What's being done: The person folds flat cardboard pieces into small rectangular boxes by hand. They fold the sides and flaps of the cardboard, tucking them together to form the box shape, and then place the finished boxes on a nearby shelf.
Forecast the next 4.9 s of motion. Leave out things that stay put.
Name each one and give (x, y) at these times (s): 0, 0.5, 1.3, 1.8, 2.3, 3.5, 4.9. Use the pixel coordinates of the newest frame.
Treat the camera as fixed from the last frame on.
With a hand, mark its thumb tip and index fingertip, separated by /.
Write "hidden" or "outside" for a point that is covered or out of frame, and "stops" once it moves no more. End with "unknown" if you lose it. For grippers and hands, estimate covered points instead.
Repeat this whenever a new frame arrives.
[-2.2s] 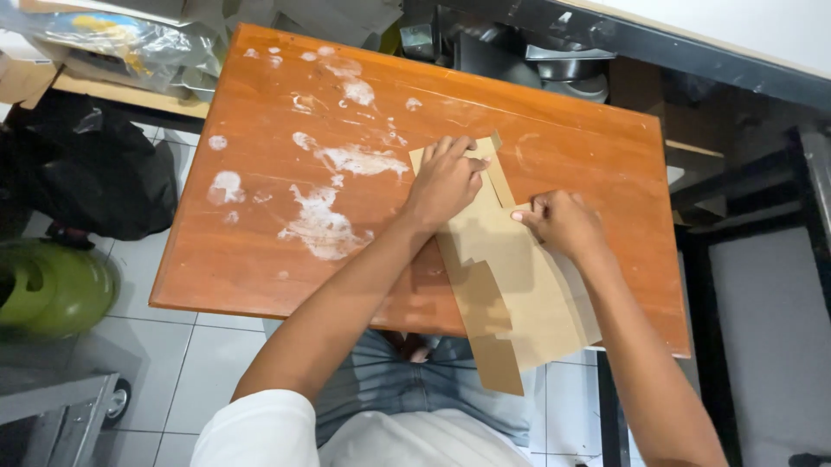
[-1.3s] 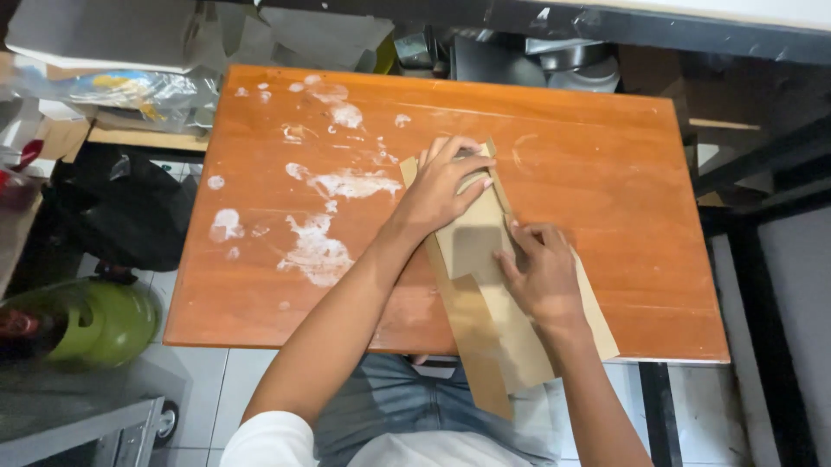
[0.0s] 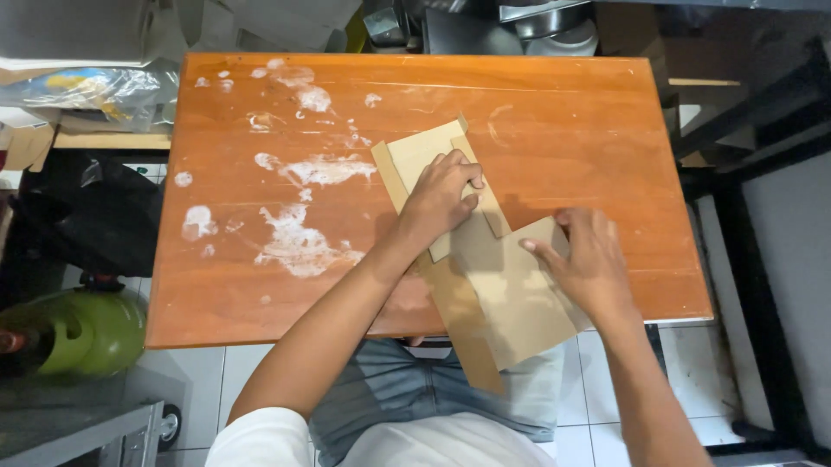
brown cardboard box: (478, 253) (476, 255) (470, 253) (470, 250) (475, 257) (438, 223) (451, 232)
left hand: (474, 197)/(477, 195) (479, 199)/(479, 193) (498, 253)/(517, 221) (498, 256)/(516, 216) (498, 262)/(516, 217) (481, 341)/(484, 301) (446, 317)/(437, 301)
right hand: (527, 252)/(559, 228) (535, 270)/(538, 257) (511, 237)/(536, 251) (531, 263)/(546, 271) (566, 316)/(608, 299) (475, 349)/(478, 323) (525, 366)/(545, 282)

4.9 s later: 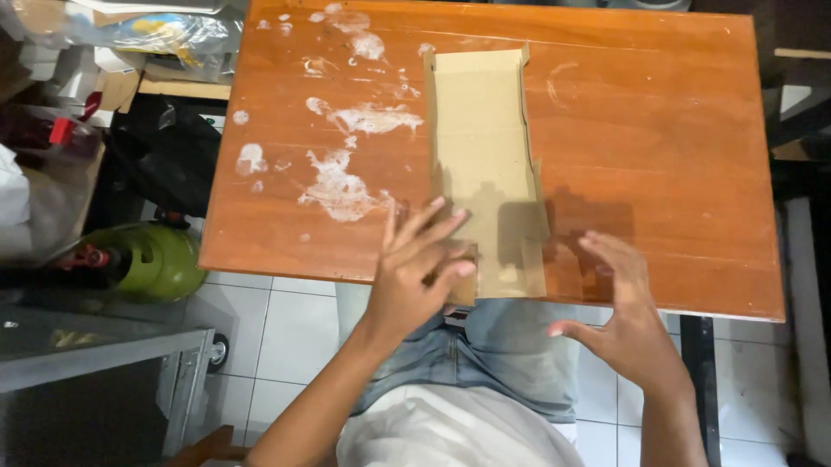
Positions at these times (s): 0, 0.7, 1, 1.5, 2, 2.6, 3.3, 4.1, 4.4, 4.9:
brown cardboard box: (487, 179) (484, 179) (480, 174) (474, 148) (482, 144) (485, 144) (491, 140) (520, 167) (530, 161) (529, 175)
left hand: (472, 266)/(464, 250) (472, 274)/(483, 208) (449, 243)/(418, 202) (408, 212)/(435, 167) (447, 232)/(438, 202) (471, 236)/(454, 171) (448, 191)/(413, 127) (452, 155)/(464, 127) (476, 149)/(483, 131) (459, 149)/(481, 129)
right hand: (550, 329)/(584, 246) (522, 303)/(524, 199) (547, 220)/(559, 211) (567, 195)/(526, 167) (505, 236)/(505, 182) (549, 156)/(546, 149) (559, 154)/(553, 107) (620, 183)/(604, 112) (556, 175)/(593, 131) (595, 145)/(585, 174)

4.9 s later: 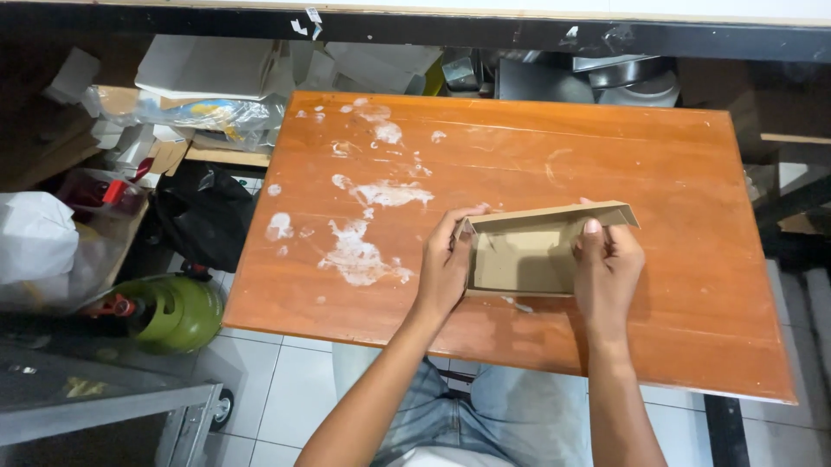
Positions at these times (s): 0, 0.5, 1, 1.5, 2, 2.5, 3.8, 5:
brown cardboard box: (530, 252) (529, 254) (532, 257) (523, 260) (517, 260) (514, 263) (518, 232) (515, 234)
left hand: (465, 228)/(484, 211) (472, 227)/(485, 211) (456, 256)/(468, 219) (482, 321)/(473, 245) (470, 318)/(463, 252) (466, 344)/(454, 243) (489, 299)/(470, 230) (450, 258)/(460, 233)
right hand: (590, 226)/(582, 252) (581, 250)/(583, 220) (591, 244)/(582, 233) (574, 248)/(577, 229) (566, 282)/(570, 237) (575, 302)/(567, 216) (584, 234)/(593, 231) (571, 282)/(571, 260)

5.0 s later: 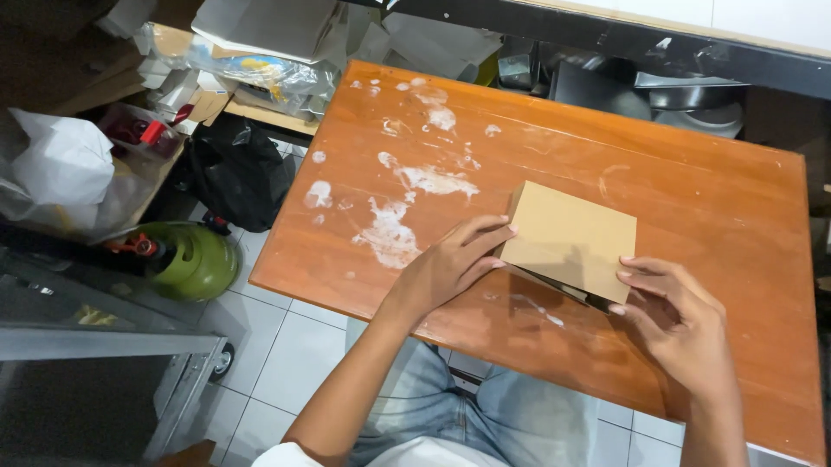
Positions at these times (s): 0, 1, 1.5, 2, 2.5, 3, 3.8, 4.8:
brown cardboard box: (570, 244) (581, 245) (584, 247) (583, 251) (582, 244) (587, 240) (651, 184) hidden
left hand: (498, 257)/(513, 233) (572, 316)/(529, 238) (577, 279)/(545, 239) (532, 294)/(535, 238) (523, 278)/(529, 227) (532, 281)/(559, 181) (564, 240)/(561, 122) (424, 263)/(438, 252)
right hand: (618, 303)/(623, 281) (617, 304)/(614, 293) (623, 305)/(619, 294) (619, 308)/(624, 291) (619, 296)/(640, 270) (630, 303)/(670, 216) (669, 223)/(707, 147) unknown

